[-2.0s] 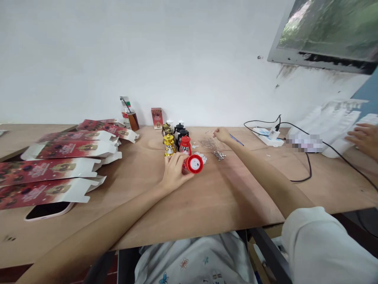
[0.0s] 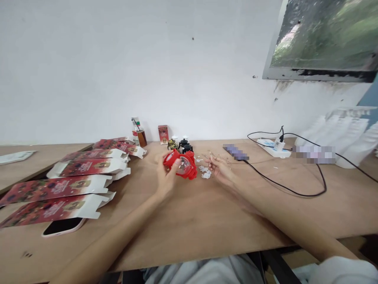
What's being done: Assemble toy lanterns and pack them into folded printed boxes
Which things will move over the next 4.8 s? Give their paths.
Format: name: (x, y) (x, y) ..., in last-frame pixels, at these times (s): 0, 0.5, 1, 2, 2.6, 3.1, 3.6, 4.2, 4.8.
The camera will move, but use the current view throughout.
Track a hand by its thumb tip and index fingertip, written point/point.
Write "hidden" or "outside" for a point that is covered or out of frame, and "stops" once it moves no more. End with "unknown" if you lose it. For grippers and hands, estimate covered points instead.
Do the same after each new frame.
red toy lantern: (180, 164) (175, 167) (189, 180) (181, 181) (182, 182) (182, 183) (182, 181) (180, 181) (180, 178)
thin wire lantern handle: (211, 160) (212, 167) (216, 170) (194, 193) (193, 194) (191, 197) (192, 194) stops
left hand: (181, 159)/(174, 154) (169, 159)/(167, 154) (182, 174)/(186, 176) (177, 169)/(178, 173) (177, 170)/(178, 175) (178, 172)/(176, 178) (176, 170)/(175, 177) (177, 170)/(178, 176) (174, 168)/(175, 170)
right hand: (208, 156)/(210, 160) (212, 167)/(211, 166) (219, 160)/(219, 167) (200, 202)/(200, 204) (198, 201)/(200, 205) (200, 205)/(198, 211) (198, 203)/(199, 206) (198, 196)/(194, 195) (201, 196)/(195, 195)

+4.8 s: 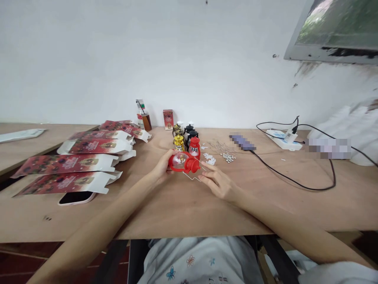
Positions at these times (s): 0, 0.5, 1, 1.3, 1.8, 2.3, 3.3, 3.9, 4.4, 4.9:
red toy lantern: (183, 163) (183, 162) (182, 161) (181, 161) (183, 163) (184, 162) (183, 161) (188, 170) (223, 158) (221, 156)
thin wire lantern handle: (194, 177) (195, 174) (196, 173) (197, 173) (200, 174) (199, 171) (198, 173) (204, 178) (220, 128) (221, 126)
left hand: (178, 152)/(178, 155) (177, 151)/(179, 155) (177, 151)/(179, 154) (176, 152)/(179, 155) (177, 153)/(178, 158) (178, 153)/(179, 158) (178, 154)/(176, 161) (187, 158)/(182, 168) (188, 165)/(189, 170) (189, 168)/(188, 170)
right hand: (204, 180)/(198, 180) (202, 177)/(199, 178) (202, 177)/(199, 178) (204, 178)/(200, 179) (203, 180)/(202, 182) (201, 177)/(200, 178) (200, 178)/(202, 182) (211, 177)/(205, 179) (218, 125)/(219, 128) (224, 120)/(223, 124)

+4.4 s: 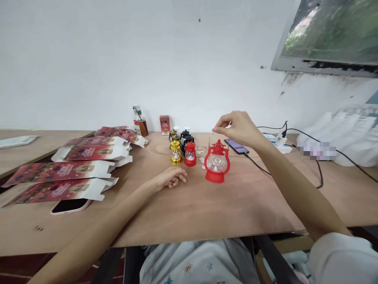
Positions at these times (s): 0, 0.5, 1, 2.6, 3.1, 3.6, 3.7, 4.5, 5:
red toy lantern: (217, 162) (216, 160) (225, 145) (198, 182) stops
thin wire lantern handle: (214, 134) (215, 132) (221, 128) hidden hidden hidden hidden hidden hidden
red printed cardboard box: (97, 141) (97, 141) (97, 141) (97, 141) (97, 141) (102, 138) (112, 130) (191, 114) (192, 108)
left hand: (185, 170)/(186, 175) (186, 173)/(185, 175) (186, 174)/(185, 176) (198, 196)/(194, 171) (136, 158)/(144, 145) (119, 145)/(115, 130) (123, 138)/(118, 120) (194, 124)/(194, 99) (204, 123)/(193, 91)
right hand: (212, 131)/(213, 134) (218, 126)/(217, 130) (219, 122)/(223, 126) (203, 155)/(200, 149) (212, 148)/(211, 140) (209, 149)/(208, 141) (203, 147)/(200, 138) (212, 116)/(210, 118) (204, 118)/(205, 121)

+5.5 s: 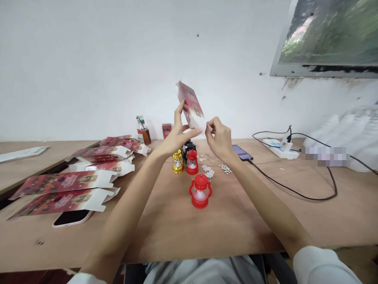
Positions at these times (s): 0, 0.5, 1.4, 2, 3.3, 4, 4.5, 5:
red printed cardboard box: (191, 109) (186, 112) (186, 101) (184, 94) (190, 106) (193, 101) (195, 99) (191, 110)
left hand: (201, 128)/(187, 99) (187, 133)/(179, 111) (189, 130)/(178, 103) (186, 125)/(176, 104) (173, 120)/(183, 114) (174, 119)/(185, 112) (174, 118)/(186, 113) unknown
right hand: (206, 127)/(203, 129) (204, 143)/(195, 128) (205, 134)/(202, 113) (198, 141)/(189, 122) (204, 134)/(189, 120) (208, 133)/(196, 122) (209, 133)/(197, 122) (195, 140)/(190, 118)

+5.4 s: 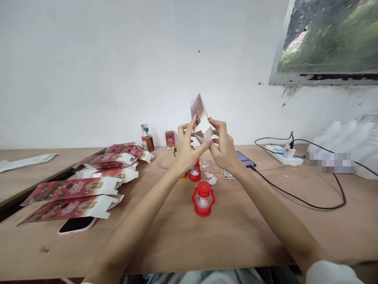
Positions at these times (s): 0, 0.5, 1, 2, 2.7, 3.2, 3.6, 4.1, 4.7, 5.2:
red toy lantern: (203, 200) (203, 200) (203, 200) (203, 200) (203, 200) (203, 200) (203, 200) (200, 197) (199, 192) (192, 190)
thin wire lantern handle: hidden hidden hidden hidden hidden hidden hidden (211, 192) (205, 189) (193, 191)
red printed cardboard box: (200, 120) (192, 118) (195, 124) (201, 126) (197, 127) (192, 137) (172, 126) (156, 124) (158, 124) (158, 131)
left hand: (211, 140)/(199, 117) (205, 137)/(194, 117) (203, 137)/(197, 121) (202, 139)/(204, 127) (199, 136)/(197, 121) (210, 146)/(207, 124) (188, 130)/(183, 114) (172, 118)/(165, 116) (173, 120)/(165, 116) (158, 103)/(150, 109)
right hand: (206, 139)/(207, 122) (209, 140)/(203, 129) (208, 140)/(203, 127) (203, 138)/(204, 132) (203, 139)/(203, 130) (209, 128)/(201, 140) (214, 194)/(196, 177) (196, 194)/(195, 187) (196, 190)/(191, 183) (185, 186)/(187, 178)

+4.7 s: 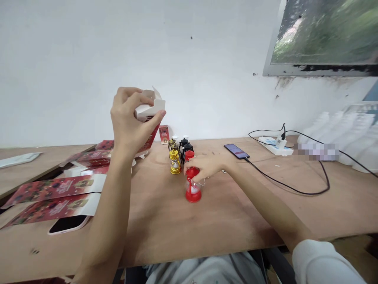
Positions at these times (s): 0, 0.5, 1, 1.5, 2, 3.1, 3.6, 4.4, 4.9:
red toy lantern: (193, 185) (187, 184) (199, 156) (204, 153) (207, 148) (204, 160) (203, 184) (196, 183) (196, 183)
thin wire lantern handle: (200, 182) (188, 184) (196, 149) (199, 145) (203, 140) (200, 152) (206, 184) (199, 186) (199, 186)
red printed cardboard box: (148, 117) (147, 123) (146, 126) (147, 123) (174, 167) hidden (176, 160) (191, 132) (190, 131)
left hand: (163, 112)/(155, 108) (145, 92)/(136, 100) (142, 88)/(134, 99) (135, 87)/(129, 99) (183, 185)/(198, 169) unknown
right hand: (191, 183)/(185, 176) (179, 180)/(182, 172) (193, 139)/(199, 143) (197, 132)/(206, 140) (199, 133)/(207, 128) (197, 146)/(196, 141) (205, 185)/(197, 179) (206, 121)/(203, 120) (208, 120)/(201, 122)

